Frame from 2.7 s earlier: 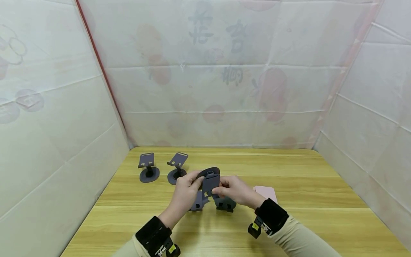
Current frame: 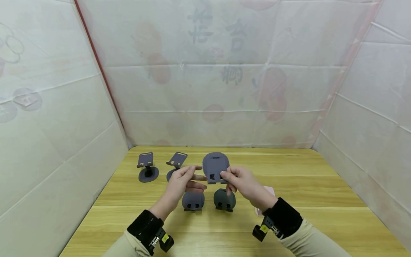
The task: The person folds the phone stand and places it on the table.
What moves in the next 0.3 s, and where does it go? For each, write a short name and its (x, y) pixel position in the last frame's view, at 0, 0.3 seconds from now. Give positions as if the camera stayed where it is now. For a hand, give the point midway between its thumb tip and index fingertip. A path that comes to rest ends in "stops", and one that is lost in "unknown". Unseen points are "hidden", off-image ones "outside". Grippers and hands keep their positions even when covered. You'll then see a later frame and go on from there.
gray folding phone stand: (216, 167) (227, 160)
left hand: (196, 168) (184, 165)
right hand: (223, 181) (234, 172)

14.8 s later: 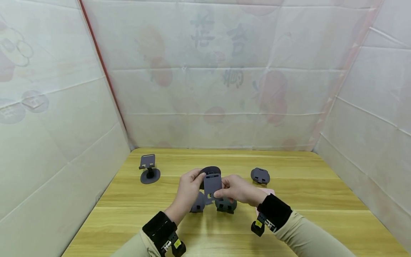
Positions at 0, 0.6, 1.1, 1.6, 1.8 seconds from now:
gray folding phone stand: (212, 183) (211, 182) (211, 180) (208, 178) (207, 176)
right hand: (217, 198) (215, 196) (214, 195) (214, 191) (214, 186)

